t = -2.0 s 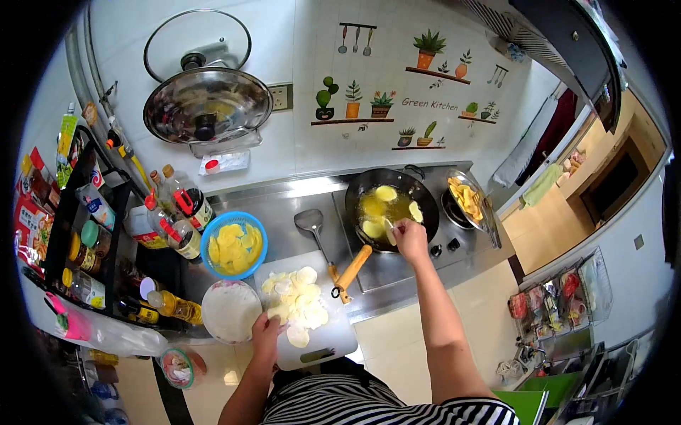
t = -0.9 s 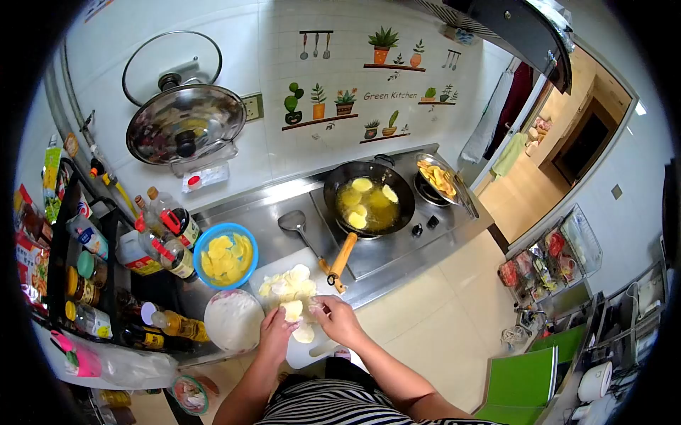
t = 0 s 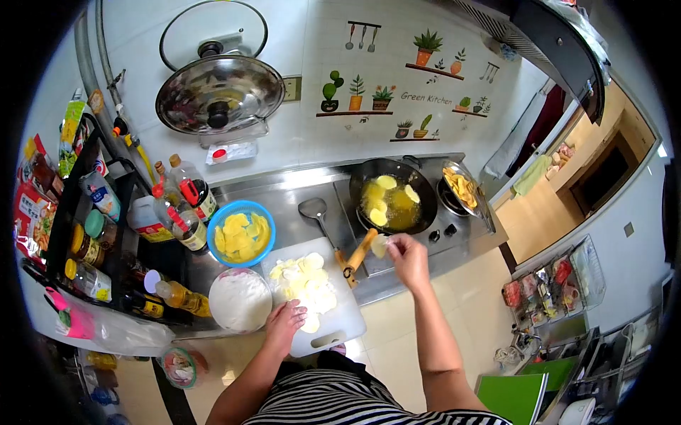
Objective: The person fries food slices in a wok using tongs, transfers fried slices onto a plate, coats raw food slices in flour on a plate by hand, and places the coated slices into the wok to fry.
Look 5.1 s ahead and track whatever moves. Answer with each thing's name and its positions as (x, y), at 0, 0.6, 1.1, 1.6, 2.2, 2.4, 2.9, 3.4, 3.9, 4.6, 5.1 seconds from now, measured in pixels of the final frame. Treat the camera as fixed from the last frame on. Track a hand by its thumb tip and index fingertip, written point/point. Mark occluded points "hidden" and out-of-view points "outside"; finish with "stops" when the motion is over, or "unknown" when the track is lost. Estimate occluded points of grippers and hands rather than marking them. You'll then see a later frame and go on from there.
floured potato slice: (379, 245) (409, 199) (399, 204) (399, 204) (399, 204) (399, 204) hidden hidden hidden hidden hidden
floured potato slice: hidden hidden hidden (309, 291) (309, 290) (321, 277) (391, 206) (400, 219) stops
left hand: (291, 304)/(299, 303) (282, 307)/(288, 306) (280, 302)/(287, 299) (268, 314)/(274, 311) (271, 311)/(277, 308) (279, 309)/(283, 307) (273, 314)/(277, 311) (274, 312)/(279, 309) (269, 316)/(275, 314) (236, 302)/(246, 298) (235, 294)/(243, 295)
right hand: (389, 245)/(392, 242) (415, 193)/(412, 190) (392, 287)/(390, 284) (320, 288)/(314, 282) (316, 291)/(318, 286) (333, 278)/(336, 272) (394, 205)/(395, 204) (418, 218)/(418, 213) (320, 285)/(324, 289) (245, 302)/(245, 300) (239, 307)/(236, 303)

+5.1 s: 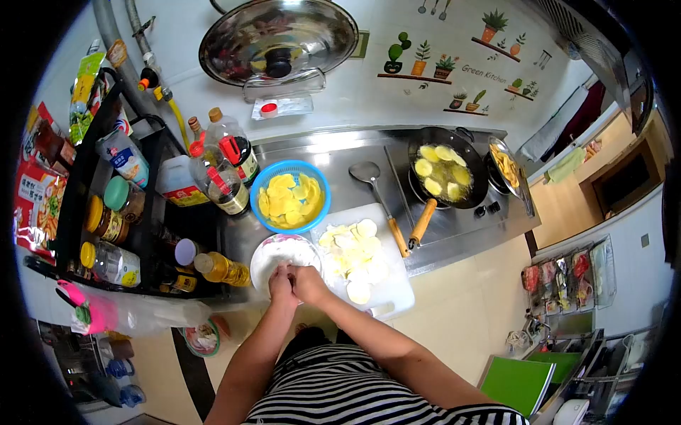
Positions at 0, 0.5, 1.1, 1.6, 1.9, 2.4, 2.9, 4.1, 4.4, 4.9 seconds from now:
floured potato slice: hidden hidden hidden hidden hidden (345, 237) (356, 242) (450, 187) stops
left hand: (281, 262)/(289, 263) (280, 273)/(285, 263) (285, 270)/(280, 273) (284, 274)/(282, 273) (287, 272)/(281, 269) (278, 274)/(278, 273) (288, 270)/(288, 271) (291, 272)/(288, 271) (289, 281)/(289, 273) (290, 287)/(290, 281)
right hand: (289, 278)/(285, 274) (303, 269)/(294, 266) (302, 272)/(295, 271) (302, 272)/(300, 273) (321, 264)/(315, 258) (350, 238)/(350, 235) (371, 242)/(369, 237) (444, 250)/(442, 247) (370, 252)/(371, 247) (369, 226)/(371, 228)

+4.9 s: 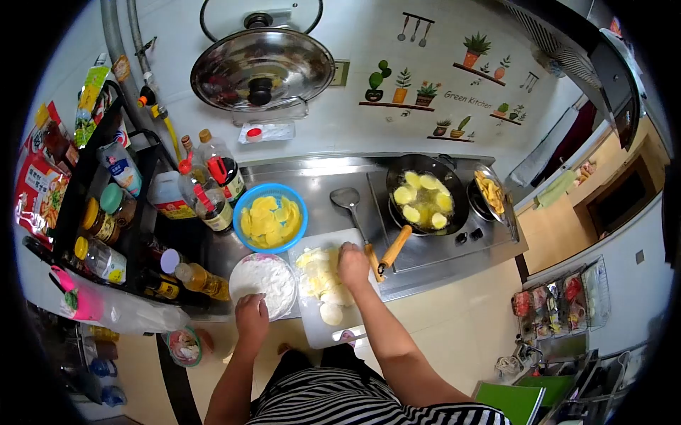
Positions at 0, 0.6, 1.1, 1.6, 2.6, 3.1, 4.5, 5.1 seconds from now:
round floured potato slice: (344, 251) (423, 204) (431, 209) hidden hidden hidden hidden hidden
oval floured potato slice: hidden hidden hidden hidden (340, 271) (387, 237) (410, 215) (410, 215)
left hand: (262, 302)/(263, 296) (282, 290)/(283, 285) (281, 291)/(281, 285) (281, 295)/(282, 288) (286, 299)/(288, 292) (294, 295)/(295, 288) (283, 307)/(284, 300) unknown
right hand: (342, 250)/(345, 252) (430, 200)/(431, 199) (449, 206)/(449, 201) (340, 283)/(340, 278) (342, 267)/(347, 264) (405, 238)/(403, 234) (339, 270)/(340, 264) (334, 260)/(337, 258)

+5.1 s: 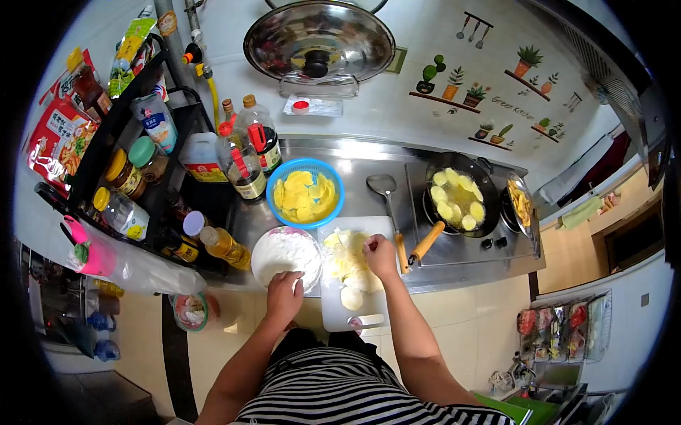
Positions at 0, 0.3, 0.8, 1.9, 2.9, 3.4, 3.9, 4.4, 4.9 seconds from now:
oval floured potato slice: hidden hidden (366, 247) (368, 269) (470, 216) (479, 214) stops
large pale yellow potato slice: hidden hidden hidden (364, 266) (348, 270) (355, 276) (366, 267) (366, 266) (371, 265)
right hand: (365, 245)/(368, 243) (366, 251)/(369, 249) (363, 241)/(363, 243) (379, 267)/(376, 263) (477, 212)/(480, 207) (500, 218)/(498, 217) (392, 267)/(384, 264) (385, 265)/(382, 264) (385, 263)/(383, 262)

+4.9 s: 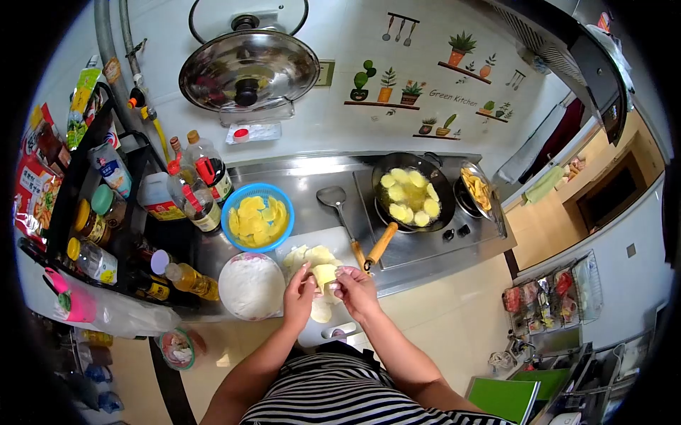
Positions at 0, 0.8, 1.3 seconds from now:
large pale yellow potato slice: (327, 276) (397, 206) (342, 232)
left hand: (315, 279)/(309, 263) (305, 286)/(312, 278) (329, 274)/(328, 266)
right hand: (339, 273)/(337, 272) (404, 199)/(403, 199) (362, 224)/(360, 220)

